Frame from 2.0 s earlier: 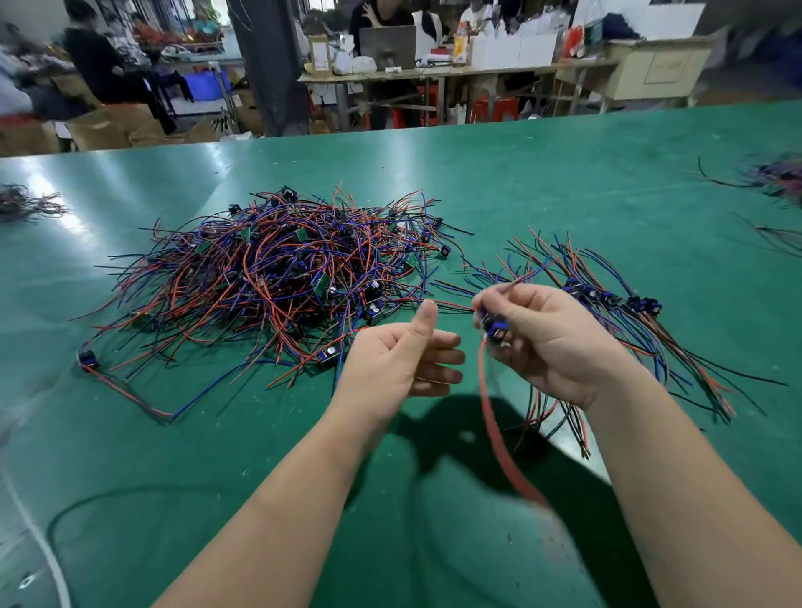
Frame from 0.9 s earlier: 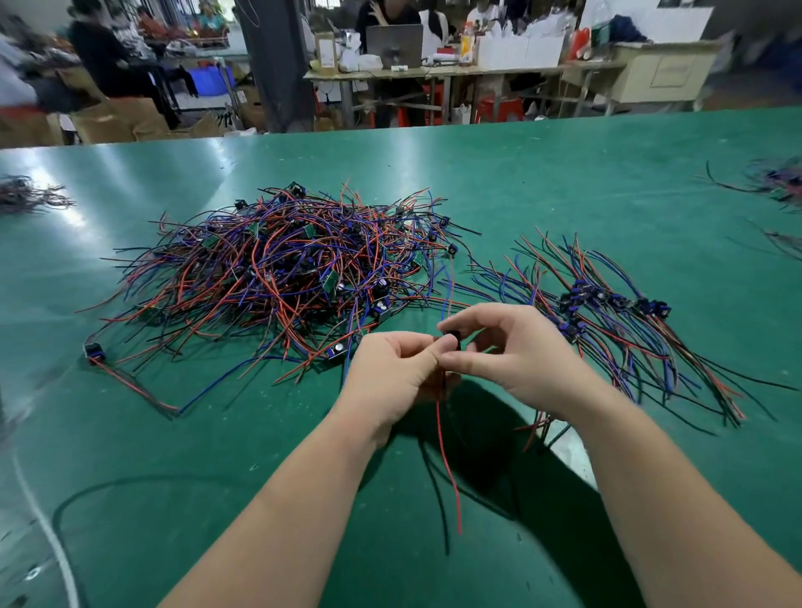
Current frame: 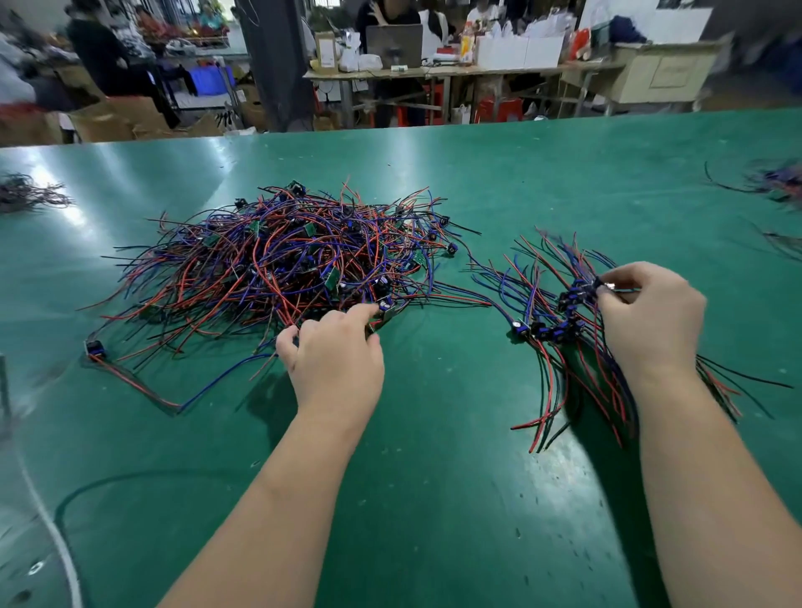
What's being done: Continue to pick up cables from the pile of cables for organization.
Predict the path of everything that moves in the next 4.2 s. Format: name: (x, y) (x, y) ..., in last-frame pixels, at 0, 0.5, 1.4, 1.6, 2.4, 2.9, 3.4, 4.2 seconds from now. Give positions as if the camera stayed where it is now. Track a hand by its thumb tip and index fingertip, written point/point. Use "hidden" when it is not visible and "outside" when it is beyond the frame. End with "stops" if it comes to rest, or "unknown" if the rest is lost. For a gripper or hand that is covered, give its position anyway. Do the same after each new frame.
small circuit module with colored wires: hidden hidden (351, 269) (272, 219) (452, 334) (478, 324) (463, 327) (486, 418)
left hand: (366, 327)/(369, 297) (347, 294)/(357, 270) (361, 274)/(348, 230) (351, 273)/(282, 210) (449, 317)/(419, 245) (448, 310)/(437, 258) (473, 342)/(464, 340) (496, 432)/(500, 397)
right hand: (607, 288)/(599, 280) (546, 296)/(530, 285) (436, 372)/(407, 317) (408, 382)/(375, 340) (468, 295)/(448, 294) (478, 300)/(461, 307) (467, 312)/(452, 312) (520, 297)/(526, 287)

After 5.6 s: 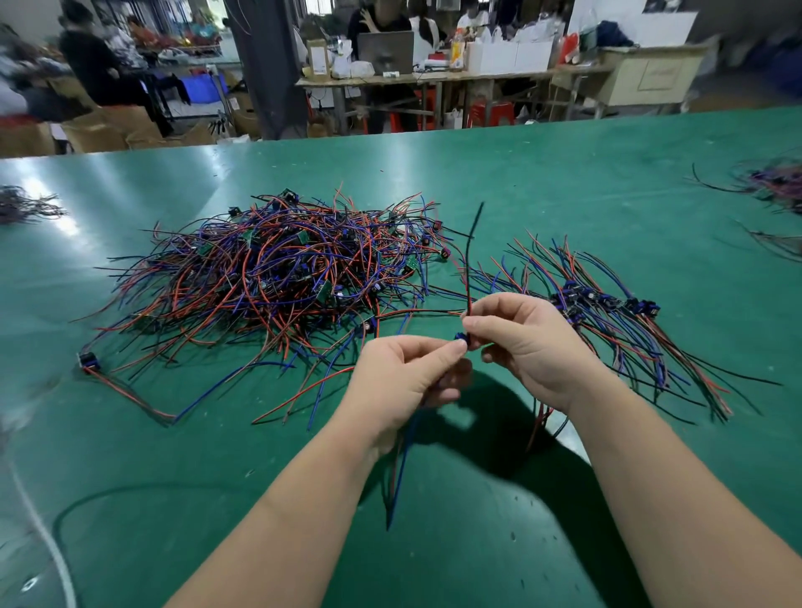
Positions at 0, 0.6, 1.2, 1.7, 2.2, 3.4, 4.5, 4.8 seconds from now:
small circuit module with colored wires: (462, 338) (478, 379) (431, 323) (431, 327) (452, 343) (537, 323) hidden hidden
small circuit module with colored wires: hidden hidden hidden hidden hidden hidden (473, 291) (510, 268)
left hand: (467, 344)/(469, 356) (482, 395)/(474, 395) (441, 324)/(440, 336) (440, 326)/(437, 337) (463, 352)/(458, 353) (365, 359)/(363, 360) (385, 302)/(389, 262) (379, 320)/(376, 297)
right hand: (459, 326)/(467, 320) (521, 284)/(535, 279) (512, 301)/(519, 277) (447, 337)/(445, 325) (439, 331)/(442, 328) (535, 313)/(524, 313) (458, 302)/(462, 281) (510, 271)/(494, 277)

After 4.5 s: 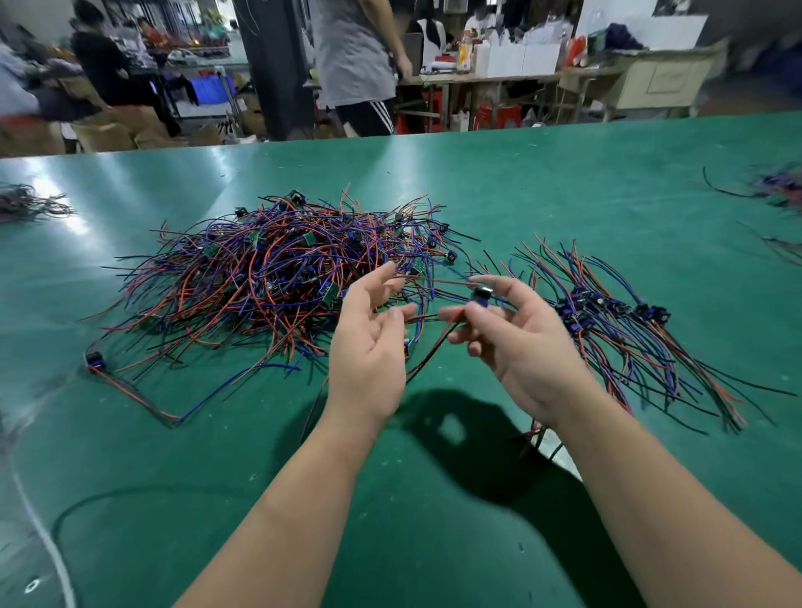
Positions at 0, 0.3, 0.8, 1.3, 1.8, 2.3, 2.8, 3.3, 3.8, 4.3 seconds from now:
small circuit module with colored wires: (481, 296) (519, 273) (470, 305) (443, 333) (443, 341) (433, 377) (462, 342) (485, 406) (479, 356) (448, 315)
left hand: (392, 306)/(396, 265) (385, 324)/(383, 300) (442, 315)/(460, 338) (421, 316)/(431, 323) (444, 319)/(438, 325) (461, 343)/(454, 345) (469, 355)/(463, 348) (498, 423)/(492, 399) (491, 357)/(464, 343) (460, 320)/(431, 333)
right hand: (465, 307)/(470, 285) (519, 277)/(503, 282) (466, 316)/(450, 305) (435, 346)/(425, 321) (436, 349)/(437, 353) (444, 329)/(434, 349) (465, 325)/(466, 323) (531, 289)/(543, 289) (492, 317)/(491, 309) (470, 313)/(459, 302)

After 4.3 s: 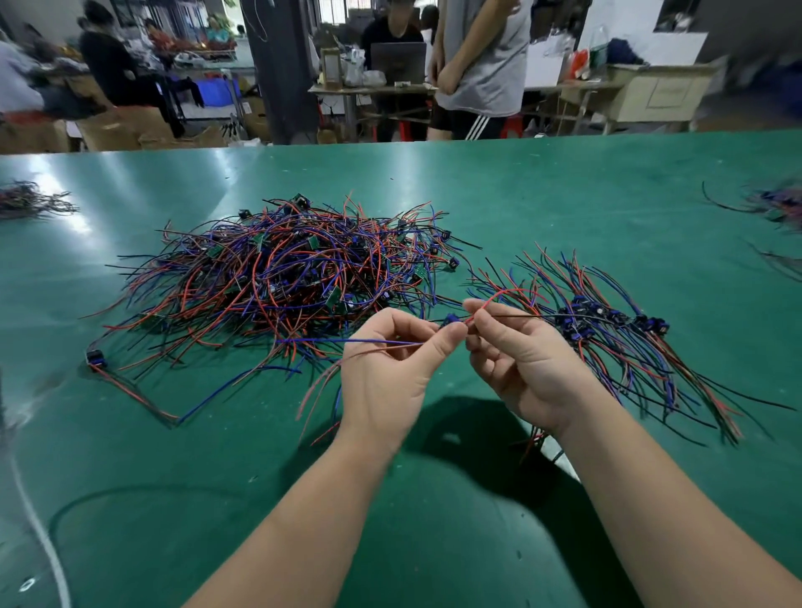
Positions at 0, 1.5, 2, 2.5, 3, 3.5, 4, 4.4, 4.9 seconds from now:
small circuit module with colored wires: (452, 322) (448, 376) (551, 264) (569, 349) hidden hidden hidden hidden hidden
small circuit module with colored wires: (406, 355) (406, 355) (406, 355) (406, 355) (411, 356) (475, 339) (456, 347) (463, 380) (477, 343)
left hand: (464, 328)/(435, 340) (452, 359)/(445, 366) (421, 325)/(426, 344) (401, 349)/(391, 329) (416, 351)/(402, 360) (479, 369)/(460, 376) (454, 332)/(463, 352) (484, 377)/(474, 382) (468, 340)/(478, 340)
right hand: (474, 321)/(463, 310) (477, 326)/(488, 319) (536, 276)/(545, 254) (561, 360)/(568, 351) (516, 321)/(504, 323) (482, 325)/(472, 323) (463, 339)/(458, 319) (491, 313)/(499, 313) (525, 317)/(527, 301)

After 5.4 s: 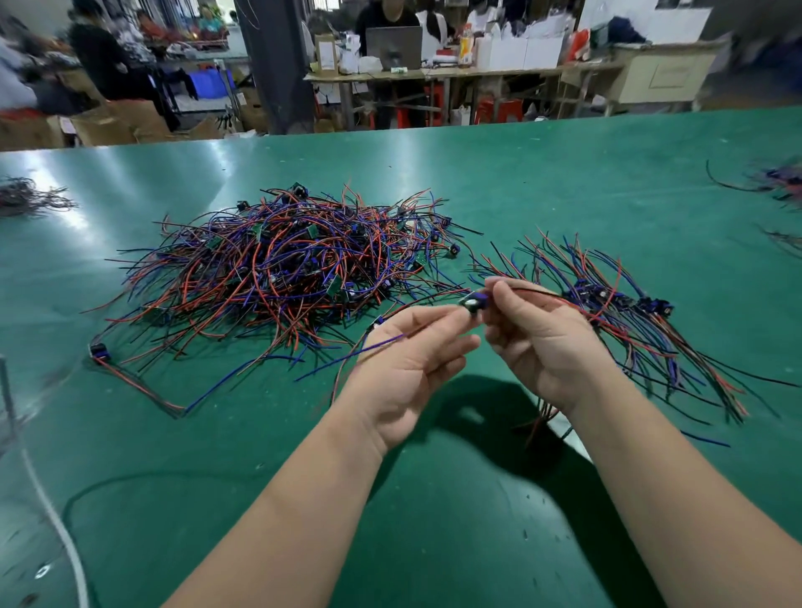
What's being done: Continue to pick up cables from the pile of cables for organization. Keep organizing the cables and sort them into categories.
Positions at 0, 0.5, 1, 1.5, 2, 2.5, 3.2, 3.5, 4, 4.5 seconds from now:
small circuit module with colored wires: (475, 302) (471, 343) (490, 386) (445, 337) (530, 289) (520, 320) hidden hidden hidden hidden
small circuit module with colored wires: (378, 322) (378, 322) (378, 322) (378, 322) (378, 322) (378, 322) (402, 330) (451, 305) (473, 309) (464, 338)
left hand: (469, 321)/(469, 313) (489, 349)/(492, 364) (506, 390)/(502, 398) (441, 338)/(461, 347) (411, 332)/(417, 320) (406, 359)/(397, 339) (392, 338)/(400, 334) (436, 321)/(447, 313) (457, 331)/(473, 332) (468, 347)/(461, 343)
right hand: (493, 294)/(486, 289) (466, 322)/(465, 316) (587, 275)/(556, 281) (439, 342)/(447, 338) (527, 290)/(528, 290) (518, 303)/(514, 314) (502, 323)/(486, 307) (470, 304)/(464, 324) (487, 295)/(476, 288) (464, 330)/(457, 330)

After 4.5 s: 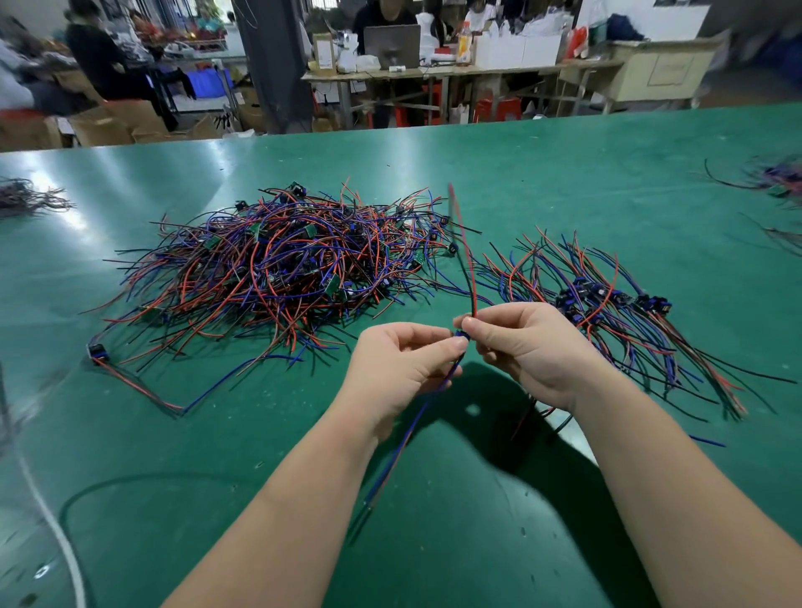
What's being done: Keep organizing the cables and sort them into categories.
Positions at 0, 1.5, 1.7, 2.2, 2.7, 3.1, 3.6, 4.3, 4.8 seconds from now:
small circuit module with colored wires: (461, 336) (500, 301) (480, 340) (465, 378) (457, 327) (562, 301) (555, 313) hidden hidden
small green circuit board with colored wires: (333, 286) (333, 286) (333, 286) (333, 286) (333, 286) (333, 286) (333, 286) (464, 254) (497, 278)
left hand: (466, 345)/(459, 341) (480, 348)/(494, 336) (471, 325)/(478, 346) (490, 379)/(476, 386) (451, 326)/(463, 344) (437, 335)/(451, 336) (364, 350)/(339, 333) (435, 312)/(451, 290) (448, 320)/(472, 311)
right hand: (462, 328)/(455, 328) (503, 282)/(490, 284) (474, 311)/(470, 320) (592, 272)/(591, 264) (455, 333)/(447, 319) (570, 293)/(570, 292) (543, 312)/(552, 299) (471, 298)/(446, 294) (501, 286)/(484, 259)

